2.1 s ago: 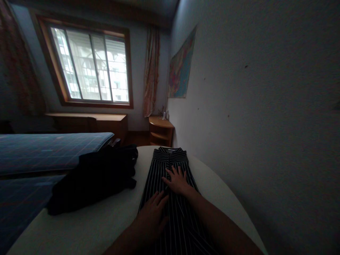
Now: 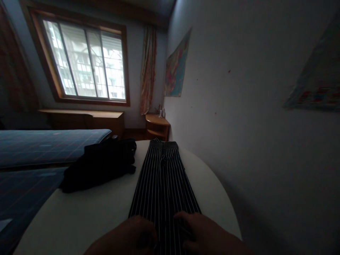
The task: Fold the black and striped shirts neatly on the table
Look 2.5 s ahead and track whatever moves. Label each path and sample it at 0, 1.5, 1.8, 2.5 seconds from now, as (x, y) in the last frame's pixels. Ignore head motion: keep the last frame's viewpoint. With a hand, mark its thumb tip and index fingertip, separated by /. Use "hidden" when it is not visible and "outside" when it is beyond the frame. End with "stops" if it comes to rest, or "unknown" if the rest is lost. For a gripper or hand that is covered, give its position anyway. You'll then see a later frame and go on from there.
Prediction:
left hand: (144, 254)/(155, 247) outside outside outside
right hand: (189, 248)/(175, 218) outside unknown

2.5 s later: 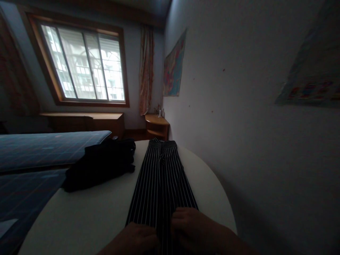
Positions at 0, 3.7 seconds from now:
right hand: (178, 237)/(173, 241) (174, 221)/(164, 220)

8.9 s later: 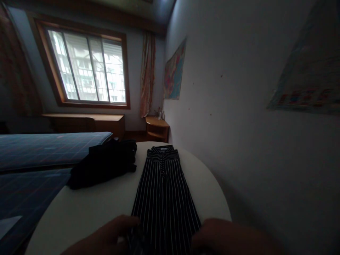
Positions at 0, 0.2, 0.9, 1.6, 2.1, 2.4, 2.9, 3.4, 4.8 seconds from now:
black pinstriped shirt: (164, 197) (166, 196) (164, 188) (162, 187) (163, 189) (164, 202) (165, 203) (165, 201) (164, 186)
left hand: (131, 243)/(140, 224) (144, 187)/(149, 186) unknown
right hand: outside (197, 199)/(197, 203) (176, 168)/(175, 170) (175, 218)/(171, 201) (185, 221)/(179, 223) unknown

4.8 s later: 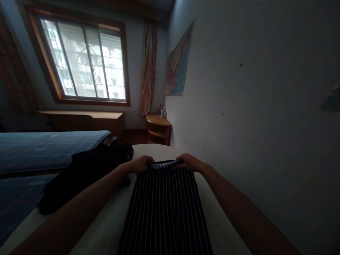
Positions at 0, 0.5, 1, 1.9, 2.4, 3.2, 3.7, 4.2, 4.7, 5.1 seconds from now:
black pinstriped shirt: (165, 207) (163, 204) (163, 205) (162, 211) (160, 210) (161, 208) (161, 210) (161, 215) stops
left hand: (147, 169)/(155, 166) (150, 164)/(152, 162) (147, 161)/(145, 155) (122, 250)/(120, 215) (113, 248)/(115, 219) (106, 239)/(109, 234) (111, 253)/(115, 230) (109, 254)/(116, 230) (123, 212)/(124, 218) (127, 209)/(132, 210)
right hand: (173, 169)/(179, 168) (175, 162)/(171, 161) (181, 161)/(178, 155) outside outside outside outside outside (195, 217)/(193, 217) (194, 210)/(191, 211)

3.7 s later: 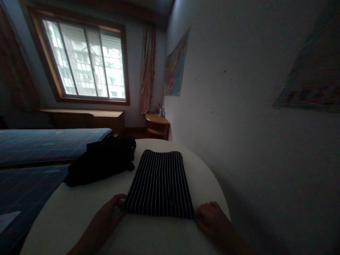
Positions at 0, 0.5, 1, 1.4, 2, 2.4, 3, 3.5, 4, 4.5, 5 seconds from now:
black pinstriped shirt: (160, 184) (160, 187) (159, 188) (160, 190) (161, 193) (161, 194) (159, 195) (160, 195) (159, 194) (159, 196) (160, 192)
left hand: (124, 209)/(126, 197) (124, 208)/(127, 197) (131, 187)/(132, 191) (134, 185)/(137, 187) (135, 188)/(139, 191) (137, 188)/(142, 191) (131, 183)/(132, 190) (135, 180)/(134, 185) (135, 189)/(135, 181) (133, 202)/(132, 180) (128, 202)/(131, 185)
right hand: (201, 218)/(197, 219) (203, 215)/(198, 217) (186, 190)/(185, 191) (186, 185)/(184, 187) (185, 185)/(181, 184) (186, 185)/(180, 183) (190, 186)/(185, 181) (185, 175)/(187, 170) (162, 222)/(158, 209) (182, 203)/(182, 198) (186, 208)/(184, 202)

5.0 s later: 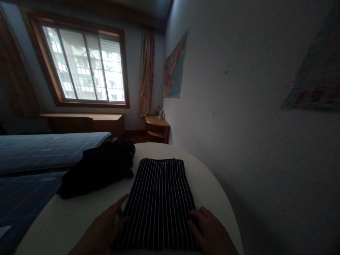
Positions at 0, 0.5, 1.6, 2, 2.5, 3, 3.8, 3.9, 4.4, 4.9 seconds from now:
black pinstriped shirt: (160, 204) (160, 204) (160, 204) (160, 204) (160, 204) (161, 198) (162, 194) (162, 195) (161, 212) (160, 212)
left hand: (125, 215)/(129, 195) (154, 215)/(155, 195) (162, 217)/(161, 193) (161, 211)/(158, 191) (159, 169)/(156, 162) (149, 164)/(151, 156) (148, 157)/(150, 156) (147, 158)/(150, 156) (126, 198)/(141, 191) (123, 221)/(146, 213)
right hand: (190, 221)/(187, 214) (160, 227)/(159, 203) (158, 166)/(160, 161) (166, 163)/(166, 160) (167, 164)/(166, 160) (173, 164)/(174, 160) (176, 157)/(175, 153) (177, 157)/(176, 153) (188, 192)/(181, 185) (190, 220)/(178, 220)

